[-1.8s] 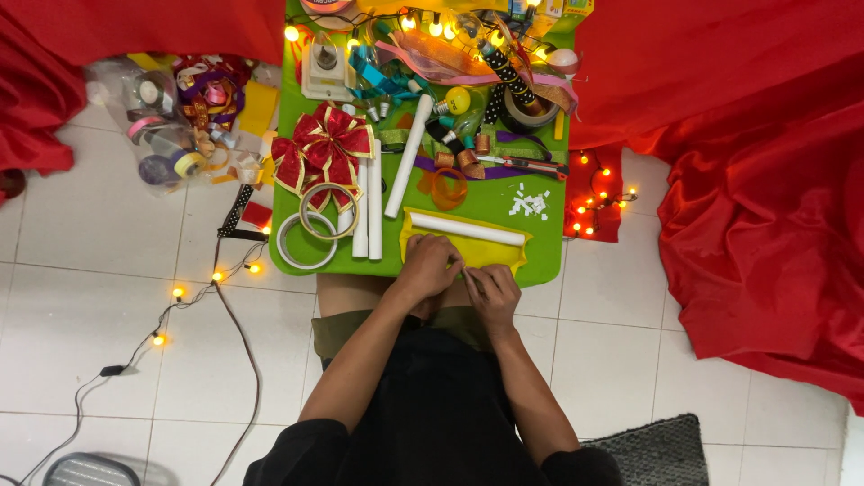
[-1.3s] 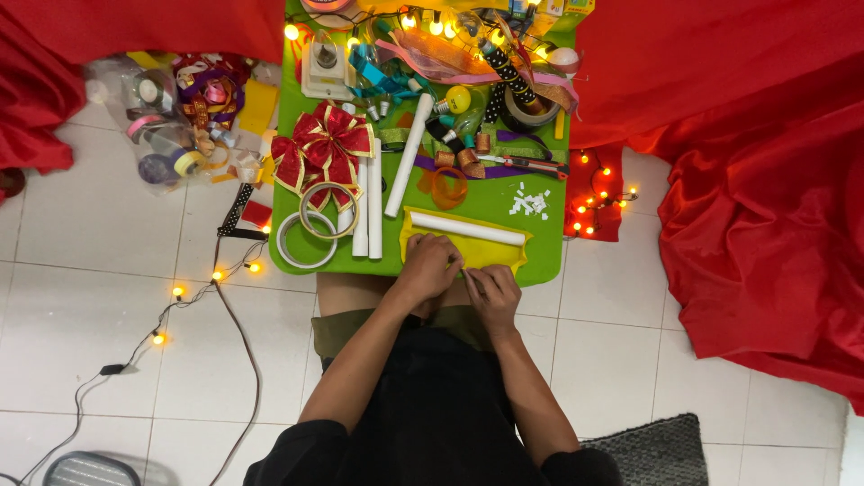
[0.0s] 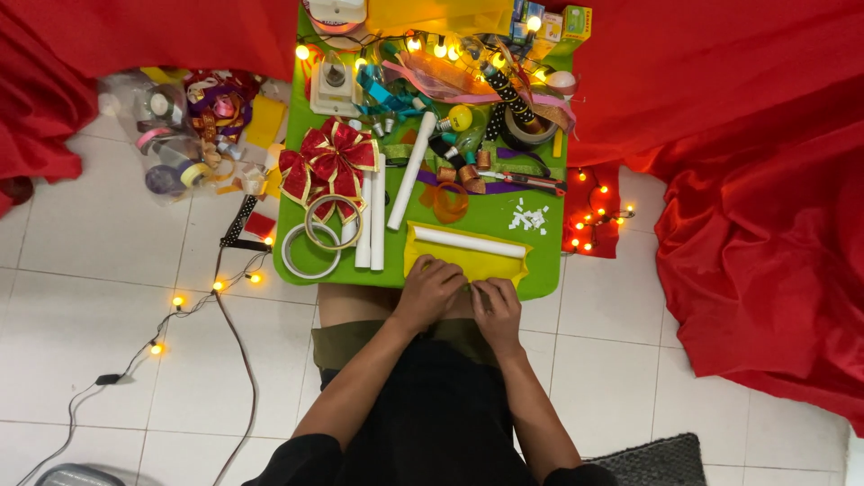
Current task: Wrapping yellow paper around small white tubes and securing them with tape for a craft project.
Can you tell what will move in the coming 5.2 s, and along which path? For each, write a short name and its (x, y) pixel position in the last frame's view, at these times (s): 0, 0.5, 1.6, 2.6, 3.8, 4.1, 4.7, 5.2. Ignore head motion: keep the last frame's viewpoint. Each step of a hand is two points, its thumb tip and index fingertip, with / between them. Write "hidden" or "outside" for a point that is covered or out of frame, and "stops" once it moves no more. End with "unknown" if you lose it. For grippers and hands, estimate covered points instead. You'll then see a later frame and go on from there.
yellow paper sheet: (467, 254) (466, 256) (448, 292) (472, 293) (469, 293) (471, 294) (490, 296) (483, 303)
small white tube: (470, 243) (470, 243) (493, 230) stops
left hand: (459, 278)/(463, 281) (460, 276)/(467, 280) (427, 306)/(426, 312) (419, 301)/(403, 260) (449, 308)/(441, 312) (443, 305)/(432, 270) (454, 314)/(452, 294) (452, 311)/(447, 299)
right hand: (475, 285)/(474, 283) (489, 259)/(489, 245) (487, 262)/(502, 246) (486, 293)/(503, 254) (469, 306)/(499, 262) (469, 306)/(498, 263) (490, 306)/(519, 268) (475, 331)/(521, 264)

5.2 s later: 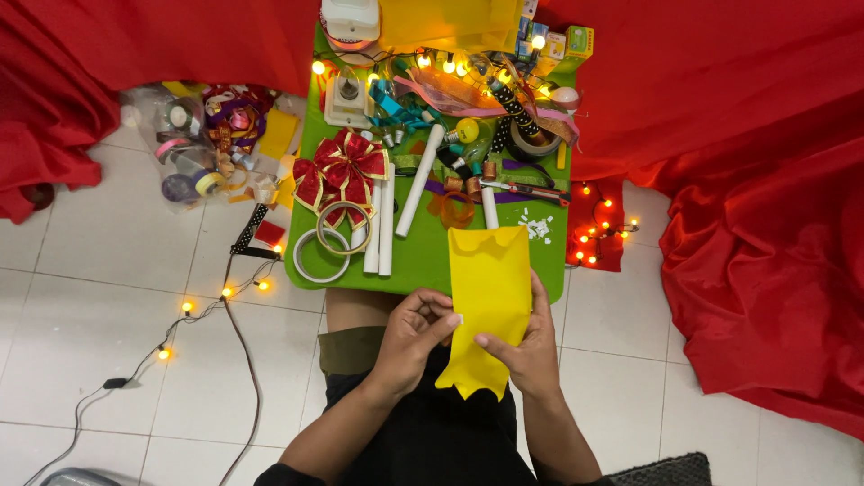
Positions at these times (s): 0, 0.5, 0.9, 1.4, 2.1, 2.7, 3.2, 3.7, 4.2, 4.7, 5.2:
yellow paper sheet: (487, 311) (485, 323) (487, 325) (487, 324) (488, 325) (489, 324) (489, 323) (504, 314) (508, 312) (506, 313) (502, 316)
left hand: (458, 317)/(453, 306) (461, 325)/(459, 312) (464, 328)/(467, 313) (464, 341)/(480, 316) (468, 343)/(478, 309) (471, 344)/(481, 313) (470, 344)/(479, 313) (469, 340)/(454, 319) stops
right hand: (480, 338)/(524, 274) (482, 336)/(518, 270) (486, 335)/(521, 272) (485, 340)/(521, 276) (486, 345)/(520, 283) (482, 344)/(518, 294) (481, 345)/(513, 298) (487, 334)/(524, 300) stops

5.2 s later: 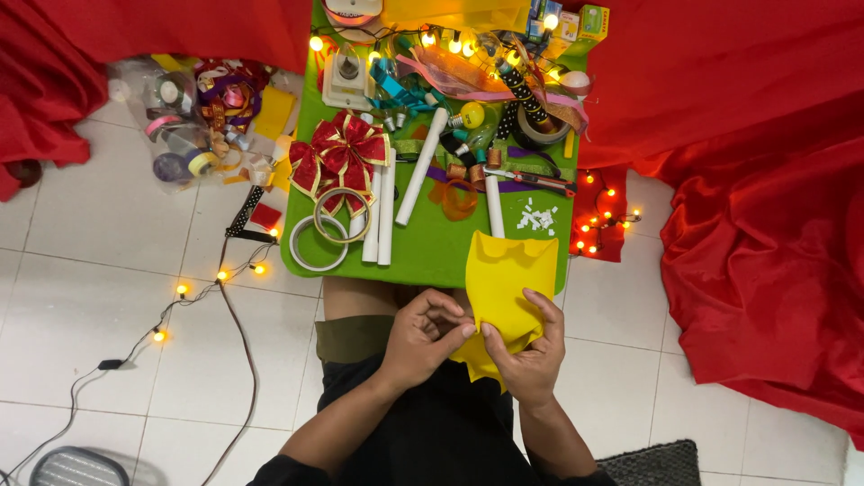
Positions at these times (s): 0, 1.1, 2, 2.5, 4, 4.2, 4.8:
yellow paper sheet: (506, 309) (495, 317) (614, 308) (657, 345) (437, 272) (440, 268) (451, 257)
small white tube: (497, 227) (497, 227) (497, 227) (497, 227) (506, 252) (510, 255) (517, 228)
left hand: (469, 334)/(459, 316) (465, 335)/(455, 318) (453, 278)/(442, 266) (515, 225)/(527, 206) (412, 258)/(419, 252) (415, 257)/(425, 247) (445, 313)/(457, 297)
right hand: (488, 328)/(525, 294) (490, 332)/(519, 287) (621, 309)/(652, 288) (667, 349)/(689, 341) (492, 285)/(504, 278) (477, 291)/(505, 278) (502, 260)/(527, 242)

